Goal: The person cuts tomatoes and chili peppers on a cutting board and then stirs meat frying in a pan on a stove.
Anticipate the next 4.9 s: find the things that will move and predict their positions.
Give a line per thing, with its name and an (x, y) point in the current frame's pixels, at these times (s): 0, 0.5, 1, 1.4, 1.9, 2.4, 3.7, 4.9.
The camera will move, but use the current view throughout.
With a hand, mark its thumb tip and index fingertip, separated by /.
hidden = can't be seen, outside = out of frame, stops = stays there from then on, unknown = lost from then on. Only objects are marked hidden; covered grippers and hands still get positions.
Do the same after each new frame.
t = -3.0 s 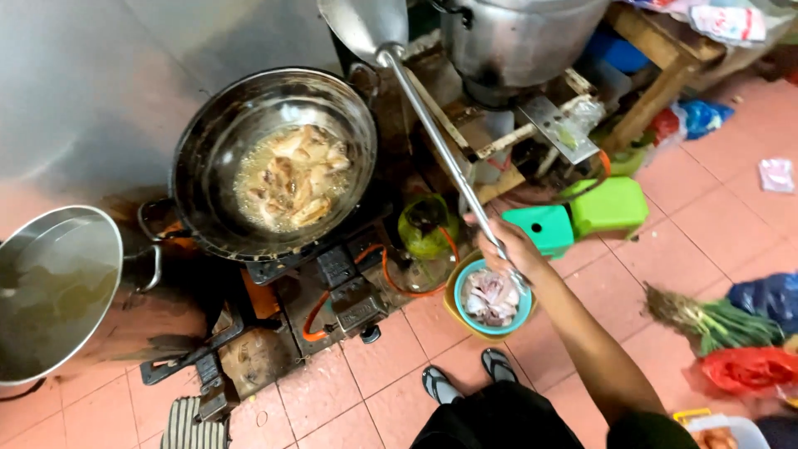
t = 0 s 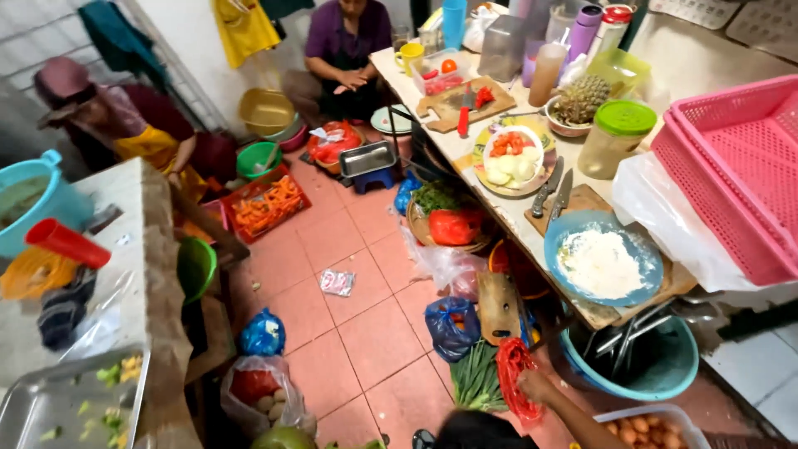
red-handled knife: (465, 112) (465, 112) (465, 112) (499, 107) (502, 116) (499, 126) (483, 145) (481, 143)
red chili pepper: hidden hidden hidden hidden hidden (472, 85) (484, 105) (481, 107)
right hand: (514, 383)/(516, 387) (465, 241)/(462, 242) (513, 111)/(517, 109) (489, 111)/(500, 103) (491, 114)/(500, 115) (491, 123)/(500, 123) (472, 141)/(476, 145) (471, 139)/(476, 143)

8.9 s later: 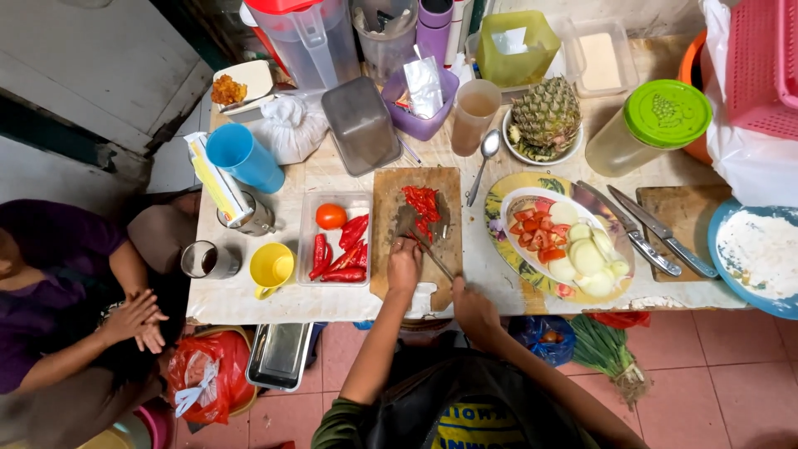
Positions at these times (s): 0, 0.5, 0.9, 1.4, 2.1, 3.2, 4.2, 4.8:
right hand: (453, 293)/(461, 293) (451, 282)/(458, 280) (450, 290)/(457, 289) (450, 292)/(456, 291) (450, 294)/(457, 292) (451, 287)/(460, 285) (442, 281)/(451, 280) (461, 297)/(469, 290)

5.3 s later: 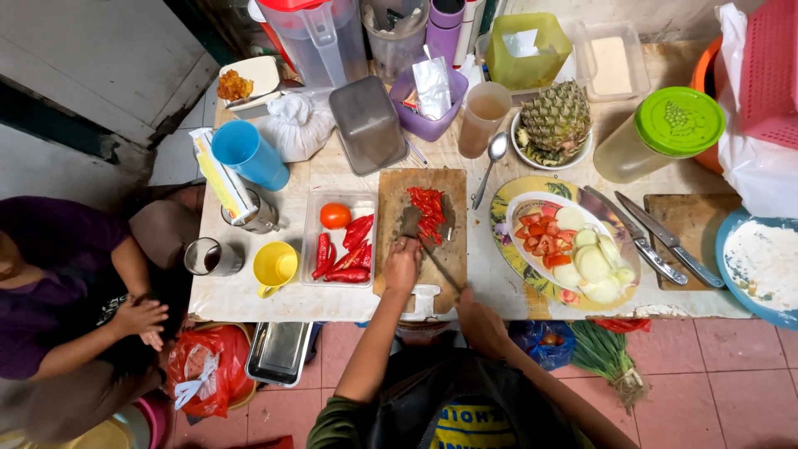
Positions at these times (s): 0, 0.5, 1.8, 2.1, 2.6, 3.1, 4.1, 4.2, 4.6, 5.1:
red-handled knife: (444, 271) (443, 265) (438, 231) (438, 250) (441, 253) (446, 256) (425, 251) (429, 247) (426, 251) (423, 246)
red chili pepper: (358, 231) (358, 231) (362, 223) (364, 222) (366, 221) (411, 239) (410, 242) (412, 242) (410, 244) (413, 249)
left hand: (417, 250)/(417, 245) (415, 247)/(415, 245) (359, 232)/(355, 226) (354, 230)/(352, 225) (361, 228)/(367, 218) (416, 257)/(411, 239) (408, 246)/(408, 240) stops
right hand: (457, 304)/(467, 301) (451, 294)/(461, 292) (458, 249)/(467, 240) (457, 270)/(467, 261) (451, 280)/(461, 274) (454, 283)/(466, 276) (449, 284)/(431, 255) (451, 291)/(438, 259) (455, 294)/(439, 259) (453, 288)/(433, 256)

